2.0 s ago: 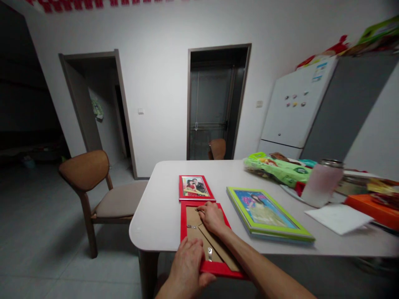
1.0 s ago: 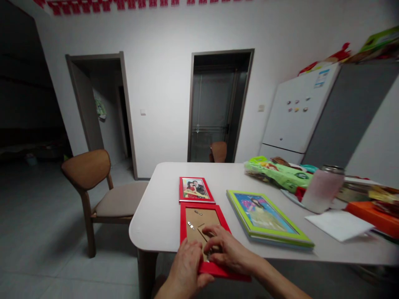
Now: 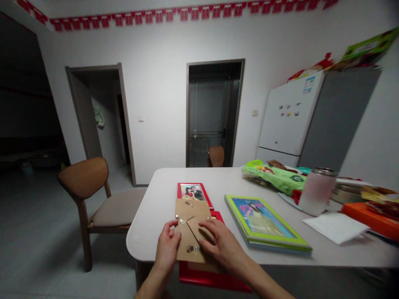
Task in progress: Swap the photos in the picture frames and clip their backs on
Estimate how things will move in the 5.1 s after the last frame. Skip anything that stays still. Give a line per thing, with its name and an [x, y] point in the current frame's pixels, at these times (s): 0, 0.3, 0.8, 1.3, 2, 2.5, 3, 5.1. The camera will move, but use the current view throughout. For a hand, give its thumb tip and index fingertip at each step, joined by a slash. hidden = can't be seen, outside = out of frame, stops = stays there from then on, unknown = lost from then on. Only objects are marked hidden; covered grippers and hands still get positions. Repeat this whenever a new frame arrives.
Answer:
brown frame backing board: [196, 232] [160, 234] [162, 239] [154, 238] stops
purple wedding photo with beige back: hidden [208, 243] [208, 243] [206, 234] [184, 240] [185, 242] [185, 240] [203, 213]
left hand: [183, 230]/[179, 223] [149, 230]/[146, 223] [149, 241]/[150, 229] [225, 270]/[218, 238] [164, 247]/[163, 233] [170, 255]/[170, 238] [185, 262]/[192, 248] [189, 221]/[189, 215]
right hand: [204, 239]/[199, 225] [224, 238]/[220, 228] [229, 240]/[225, 226] [224, 228]/[227, 211] [229, 239]/[224, 228] [228, 240]/[223, 230] [212, 248]/[206, 239] [214, 218]/[208, 213]

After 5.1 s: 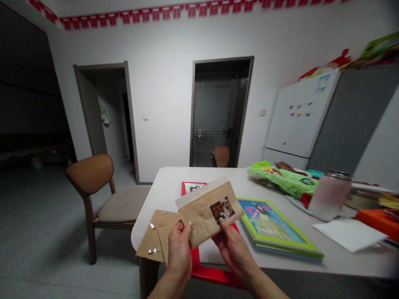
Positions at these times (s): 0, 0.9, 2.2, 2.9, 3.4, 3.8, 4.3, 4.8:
red picture frame: [215, 253] [219, 247] [221, 245] [220, 241] stops
brown frame backing board: [160, 236] [160, 236] [160, 236] [162, 235] [164, 231] [203, 239] [219, 237] [219, 238]
purple wedding photo with beige back: [210, 213] [233, 244] [222, 238] [218, 239] [220, 232] [220, 232] hidden hidden
left hand: [195, 220]/[195, 214] [204, 263]/[197, 237] [211, 275]/[206, 250] [181, 281]/[181, 243] [150, 253]/[154, 234] [201, 269]/[200, 248] [212, 261]/[213, 256] [222, 282]/[211, 246]
right hand: [220, 217]/[213, 212] [236, 232]/[228, 220] [226, 223]/[219, 215] [225, 227]/[228, 225] [165, 251]/[166, 231] [225, 255]/[213, 239] [234, 256]/[224, 242] [223, 233]/[226, 236]

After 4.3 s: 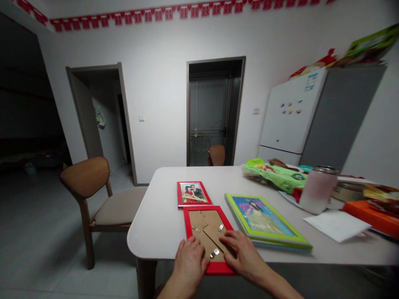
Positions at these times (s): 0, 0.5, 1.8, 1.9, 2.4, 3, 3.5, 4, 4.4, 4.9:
red picture frame: [212, 238] [212, 238] [209, 243] [210, 243] [208, 240] [209, 240] [228, 231] [254, 203] [260, 208] [261, 211]
brown frame backing board: [211, 236] [211, 237] [209, 243] [208, 242] [205, 238] [207, 238] [228, 227] hidden hidden hidden
purple wedding photo with beige back: hidden hidden hidden hidden hidden hidden hidden [256, 202] [260, 207] [261, 210]
left hand: [207, 260]/[208, 255] [217, 280]/[206, 245] [212, 289]/[202, 250] [212, 289]/[203, 250] [207, 284]/[200, 250] [211, 290]/[206, 256] [232, 257]/[225, 252] [248, 215]/[240, 208] [251, 222]/[248, 216] [205, 208]/[199, 199]
right hand: [229, 254]/[219, 241] [218, 231]/[221, 234] [196, 224]/[195, 227] [195, 229]/[193, 234] [203, 241]/[196, 242] [221, 253]/[212, 239] [225, 236]/[210, 241] [273, 205]/[267, 198] [278, 206]/[276, 203] [239, 222]/[232, 214]

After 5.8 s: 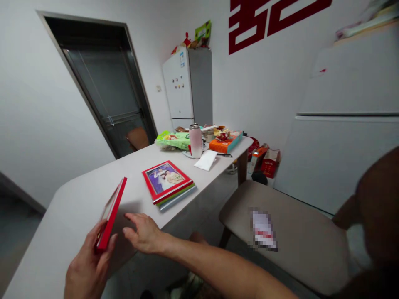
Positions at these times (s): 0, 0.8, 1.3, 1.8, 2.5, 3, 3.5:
red picture frame: [112, 213] [121, 241] [122, 244] [124, 245] [125, 243] stops
left hand: [113, 239]/[105, 223] [93, 293]/[84, 275] [104, 293]/[94, 270] outside/[108, 270] outside/[106, 269] outside/[106, 271] [115, 296]/[108, 266]
right hand: [125, 230]/[124, 214] [119, 249]/[112, 247] [124, 255]/[109, 251] [120, 244]/[116, 243] [106, 247]/[110, 249] [110, 227]/[116, 224] [112, 238]/[114, 227]

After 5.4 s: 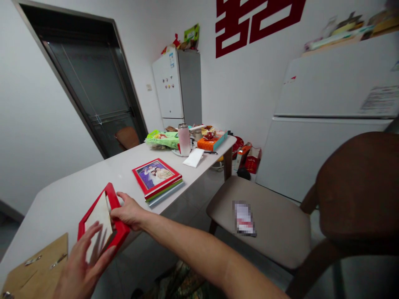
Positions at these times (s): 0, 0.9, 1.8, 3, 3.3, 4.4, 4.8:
red picture frame: [103, 226] [84, 243] [109, 243] [96, 252] [104, 245] [98, 246] [98, 246]
brown frame backing board: [37, 270] [37, 270] [37, 270] [37, 270] [37, 270] [37, 270] outside
couple photo with white back: [99, 226] [70, 241] [61, 278] [101, 234] [116, 232] [104, 243] [105, 240]
left hand: [107, 246]/[100, 228] [95, 249]/[92, 224] outside [67, 276]/[63, 257] [96, 285]/[95, 257] outside/[62, 284] outside
right hand: [110, 218]/[115, 194] [90, 228]/[95, 204] [124, 228]/[120, 220] [111, 216]/[104, 208] [120, 214]/[112, 212] [103, 230]/[103, 217] outside

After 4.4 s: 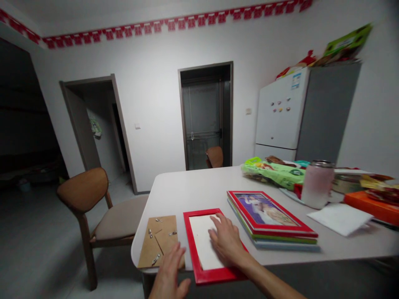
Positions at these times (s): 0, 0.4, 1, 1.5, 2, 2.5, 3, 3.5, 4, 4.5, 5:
brown frame backing board: [160, 242] [159, 241] [211, 239] [210, 239] [210, 240] [211, 240] [206, 241] [205, 242] [207, 242] [204, 239] [204, 240]
left hand: [181, 279]/[185, 248] [153, 270]/[153, 246] [218, 271]/[209, 244] [212, 264]/[213, 254] [218, 285]/[211, 268] [217, 284]/[211, 258] [213, 296]/[209, 270] [215, 297]/[210, 272] [213, 285]/[206, 260] [209, 283]/[203, 252] [209, 284]/[202, 251]
right hand: [211, 229]/[210, 217] [168, 263]/[165, 245] [235, 255]/[224, 240] [232, 257]/[223, 246] [223, 233]/[221, 235] [221, 228]/[219, 233] [216, 250]/[214, 241] [214, 250]/[213, 239] [217, 233]/[218, 241] [213, 257]/[210, 263] [212, 259]/[206, 262]

